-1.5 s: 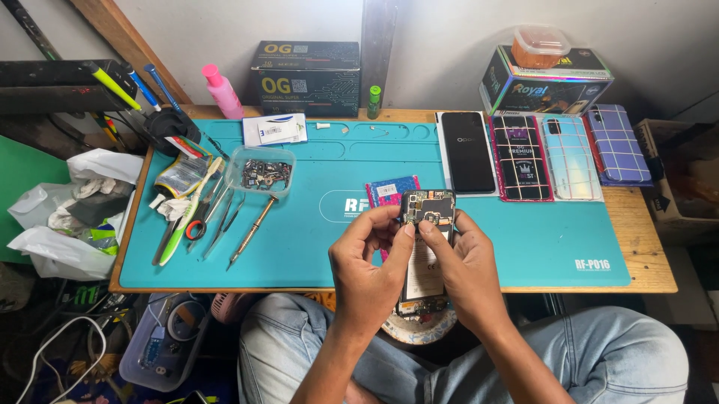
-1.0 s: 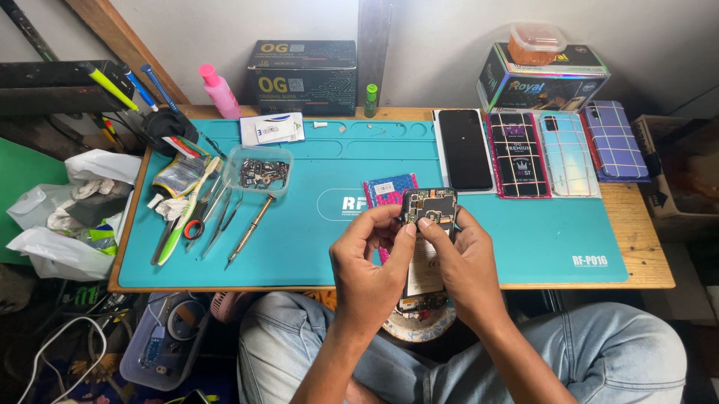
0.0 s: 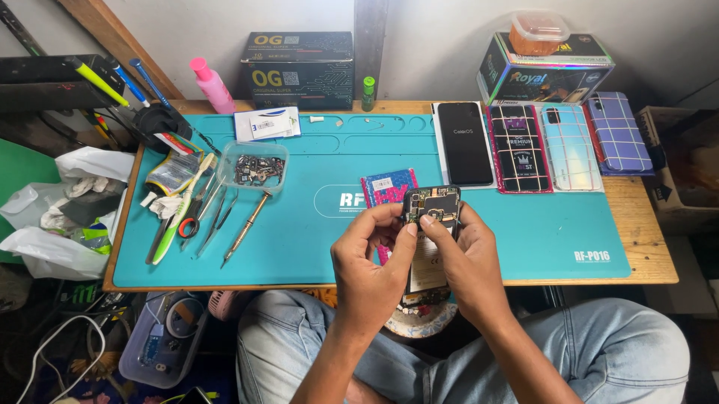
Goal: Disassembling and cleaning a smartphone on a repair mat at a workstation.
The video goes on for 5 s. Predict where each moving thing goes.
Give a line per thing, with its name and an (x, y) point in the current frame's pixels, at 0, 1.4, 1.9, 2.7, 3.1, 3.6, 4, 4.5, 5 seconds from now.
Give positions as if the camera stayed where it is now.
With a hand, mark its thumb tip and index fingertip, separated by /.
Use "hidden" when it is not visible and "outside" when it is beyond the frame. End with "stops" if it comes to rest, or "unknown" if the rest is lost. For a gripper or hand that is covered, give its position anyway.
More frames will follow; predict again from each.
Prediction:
black smartphone with back cover removed: (428, 245) (420, 242) (405, 241) (398, 213) (408, 210) (426, 209) stops
left hand: (412, 226)/(407, 210) (378, 218)/(397, 210) (404, 251)/(403, 196) (420, 244)/(387, 172) (433, 237)/(398, 167) (451, 237)/(418, 166) (457, 237)/(426, 163) (455, 237)/(423, 163) (459, 244)/(433, 168)
right hand: (422, 219)/(420, 209) (422, 232)/(423, 211) (432, 241)/(434, 193) (422, 226)/(421, 190) (430, 223)/(425, 188) (444, 223)/(438, 190) (448, 223)/(441, 188) (445, 224)/(439, 189) (446, 227)/(435, 192)

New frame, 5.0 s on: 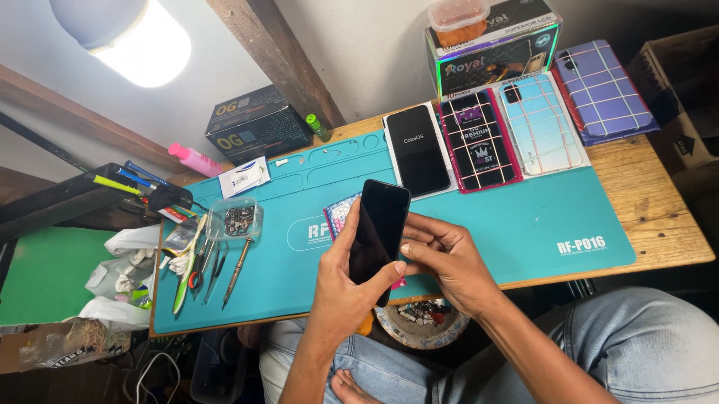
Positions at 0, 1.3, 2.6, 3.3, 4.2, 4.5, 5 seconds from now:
right hand: (404, 249)/(396, 213) (405, 249)/(397, 211) (405, 249)/(396, 213) (405, 249)/(396, 213) (410, 254)/(401, 214) (409, 254)/(401, 215) (412, 236)/(397, 207)

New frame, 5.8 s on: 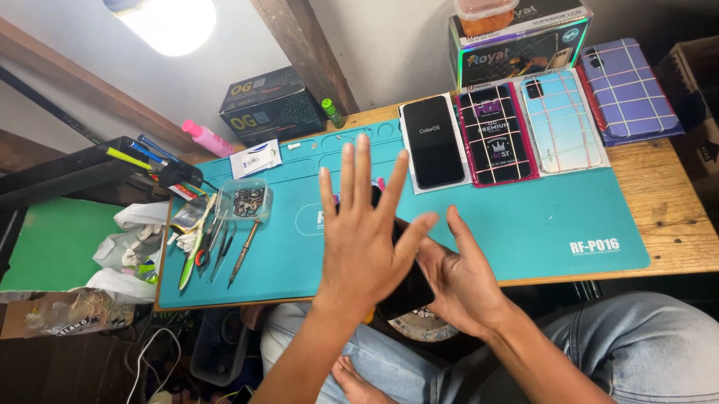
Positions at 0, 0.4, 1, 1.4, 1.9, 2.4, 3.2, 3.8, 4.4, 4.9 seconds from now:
black smartphone with back cover removed: (402, 264) (399, 241) (401, 223) (376, 228) (351, 239) (333, 244) (337, 242) (324, 238) (332, 252) (322, 262)
left hand: (433, 218)/(403, 155) (423, 224)/(379, 166) (413, 291)/(403, 250) (353, 282)/(361, 255) (334, 299)/(334, 268) (321, 310)/(317, 272) (324, 308)/(318, 273) (307, 307)/(301, 269) (311, 307)/(299, 286) (292, 310)/(272, 280)
right hand: (453, 211)/(379, 225) (462, 206)/(395, 211) (472, 206)/(405, 189) (401, 253)/(408, 205) (367, 271)/(389, 213) (346, 277)/(372, 219) (352, 279)/(378, 219) (355, 273)/(377, 221) (364, 265)/(366, 237) (373, 265)/(368, 253)

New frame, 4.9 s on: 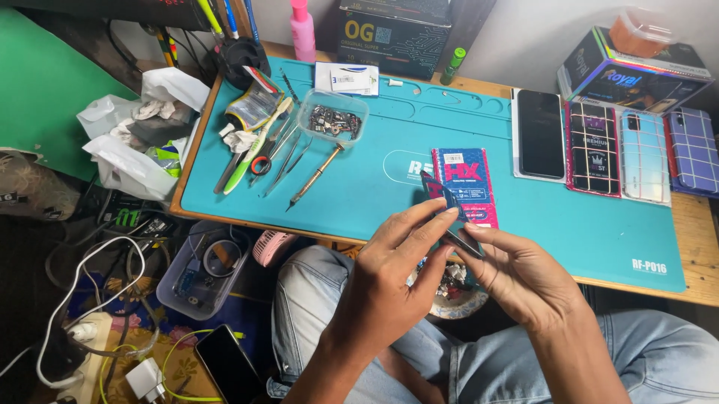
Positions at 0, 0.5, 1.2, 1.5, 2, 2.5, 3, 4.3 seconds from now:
black smartphone with back cover removed: (452, 214) (477, 189) (485, 191) (460, 192) (476, 192) (478, 195) (482, 200) (466, 192)
green and white toothbrush: (256, 147) (256, 147) (272, 127) (321, 171) (411, 220) (423, 212) (424, 218) hidden
left hand: (447, 253)/(453, 212) (409, 241)/(414, 201) (262, 153)/(262, 139) (323, 191)/(324, 176) (402, 228)/(415, 214) (407, 236)/(445, 204) (409, 240)/(444, 212) (260, 141)/(259, 125)
right hand: (479, 235)/(465, 222) (481, 225)/(484, 174) (487, 212)/(491, 182) (482, 195)/(470, 196) (495, 194)/(474, 204) (497, 199)/(478, 203) (503, 196)/(483, 201) (468, 210)/(476, 178)

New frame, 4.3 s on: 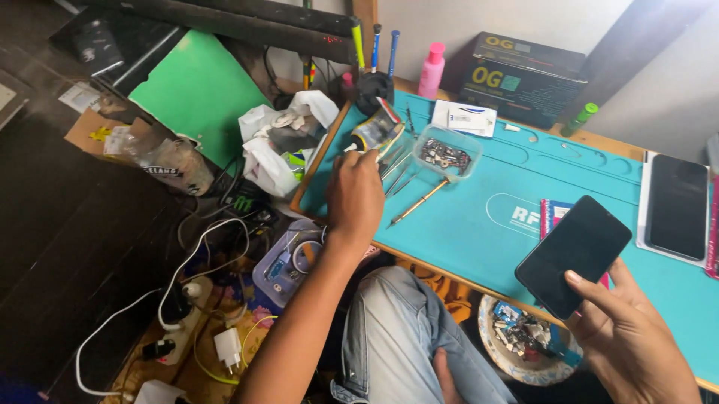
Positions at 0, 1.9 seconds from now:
black smartphone with back cover removed: (573, 256) (418, 237)
left hand: (373, 168)/(376, 154) outside
right hand: (574, 276)/(585, 245) (452, 261)/(437, 254)

